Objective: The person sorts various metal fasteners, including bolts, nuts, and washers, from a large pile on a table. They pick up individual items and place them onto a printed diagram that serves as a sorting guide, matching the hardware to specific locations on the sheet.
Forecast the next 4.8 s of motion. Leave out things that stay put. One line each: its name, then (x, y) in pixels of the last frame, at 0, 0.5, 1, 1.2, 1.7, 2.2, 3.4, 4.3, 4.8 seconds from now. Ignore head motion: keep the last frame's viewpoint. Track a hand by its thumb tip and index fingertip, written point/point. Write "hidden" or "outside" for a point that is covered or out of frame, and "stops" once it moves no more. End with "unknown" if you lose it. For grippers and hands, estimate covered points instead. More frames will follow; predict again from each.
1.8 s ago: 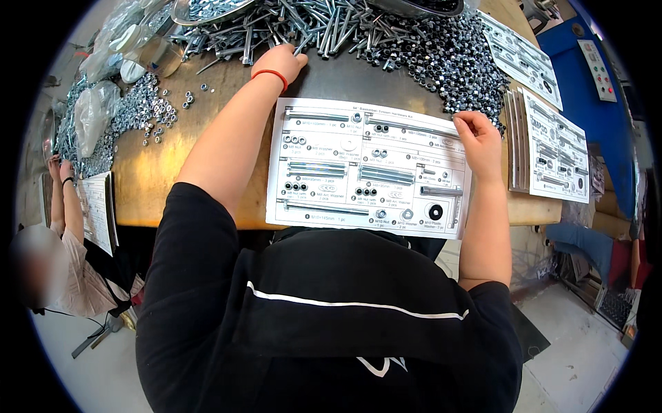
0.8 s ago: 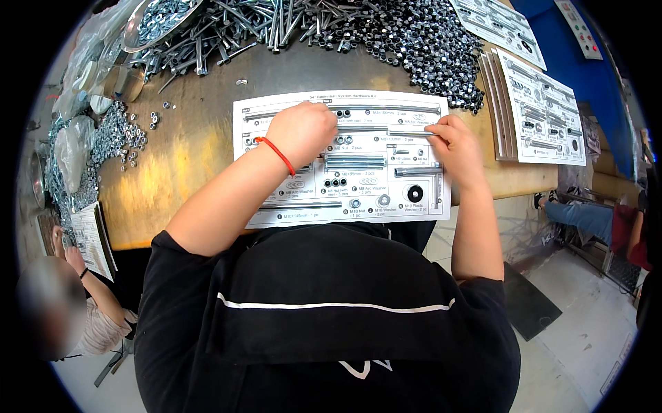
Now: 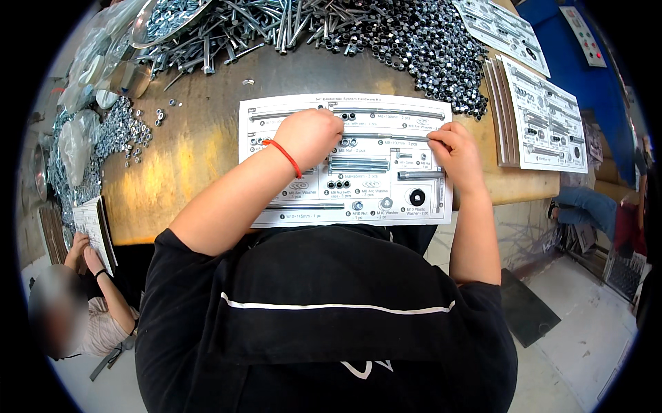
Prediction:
handful of silver washers: hidden hidden hidden (197, 4) (164, 7) (225, 91) (219, 94) stops
small stack of curved washers: hidden hidden hidden hidden hidden hidden (234, 97) (300, 185) (302, 187)
left hand: (336, 137)/(335, 137) (212, 19)/(212, 18) (207, 7)/outside (200, 3)/(201, 2) outside/(185, 0) (236, 93)/(232, 82) (203, 118)/(206, 115) stops
right hand: (433, 145)/(433, 138) (467, 142)/(466, 143) (467, 140)/(466, 147) (467, 142)/(466, 147) (470, 144)/(469, 148) (484, 123)/(478, 127) (239, 99)/(241, 92) (314, 185)/(311, 185) (308, 195)/(304, 181)

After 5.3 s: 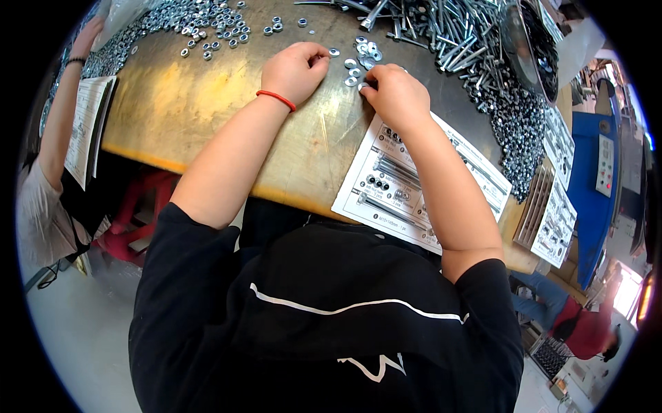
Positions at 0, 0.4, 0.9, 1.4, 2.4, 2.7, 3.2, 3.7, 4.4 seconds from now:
small stack of curved washers: (364, 87) (355, 82) (343, 94) (344, 93) (343, 92) (452, 188) (449, 219) stops
curved silver washer: hidden hidden hidden hidden hidden hidden hidden (436, 128) (401, 69)
left hand: (325, 60)/(323, 56) (327, 62)/(328, 61) (320, 50)/(323, 46) (324, 52)/(324, 49) (319, 49)/(320, 46) (312, 50)/(314, 46) (306, 46)/(307, 43) (320, 55)/(319, 51) (321, 56)/(321, 52)
right hand: (367, 90)/(374, 85) (356, 85)/(360, 77) (350, 86)/(354, 82) (352, 73)/(355, 72) (349, 96)/(362, 100) (449, 189)/(455, 196) (460, 222)/(463, 222) (420, 128)/(422, 121) (401, 75)/(405, 72)

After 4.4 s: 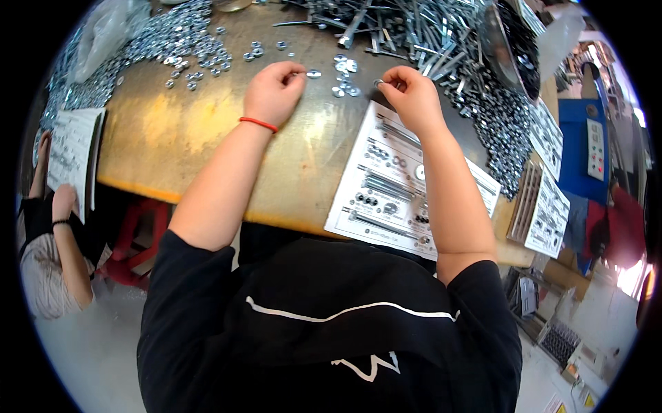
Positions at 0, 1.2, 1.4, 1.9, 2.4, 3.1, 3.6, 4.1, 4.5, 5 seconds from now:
printed hardware diagram sheet: (416, 183) (416, 183) (416, 183) (416, 183) (416, 183) (411, 193) (414, 195) (421, 192) (430, 189) (423, 187)
curved silver washer: (379, 84) (480, 197) (482, 198) (483, 194) (490, 194) (494, 198) (494, 198) (494, 198) hidden hidden
left hand: (300, 77)/(300, 72) (281, 71)/(280, 68) (280, 71)/(279, 68) (281, 71)/(280, 68) (281, 71)/(280, 68) (340, 157)/(337, 143) (339, 154)/(348, 144) (350, 151)/(361, 143) (360, 155)/(371, 148) (356, 157)/(366, 150)
right hand: (380, 88)/(384, 84) (474, 195)/(472, 190) (479, 194)/(477, 190) (477, 191)/(476, 187) (482, 192)/(481, 185) (477, 236)/(484, 226) (486, 241)/(497, 232) (495, 243)/(504, 240) (509, 240)/(513, 238) (500, 242)/(504, 236)

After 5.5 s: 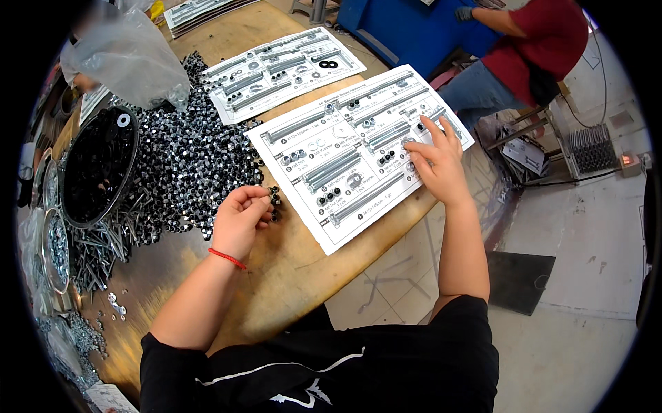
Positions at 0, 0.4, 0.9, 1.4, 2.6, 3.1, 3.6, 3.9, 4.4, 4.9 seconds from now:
printed hardware diagram sheet: hidden hidden outside (133, 402) (170, 353) (173, 346) stops
small stack of curved washers: hidden hidden hidden hidden hidden hidden (110, 315) (120, 352) (154, 383) (178, 377)
left hand: (266, 198)/(267, 192) (244, 211)/(245, 205) (163, 344)/(158, 332) outside (150, 383)/(151, 383) (118, 323)/(117, 320) (107, 326)/(111, 321) (115, 352)/(122, 339) (145, 388)/(146, 373) (124, 373)/(124, 365)
right hand: (416, 156)/(410, 148) (432, 154)/(430, 146) (279, 345)/(278, 347) (168, 385)/(154, 369) (242, 271)/(242, 260) (129, 311)/(124, 305) (115, 320)/(113, 313) (123, 358)/(117, 355) (165, 389)/(150, 383) (184, 379)/(175, 373)

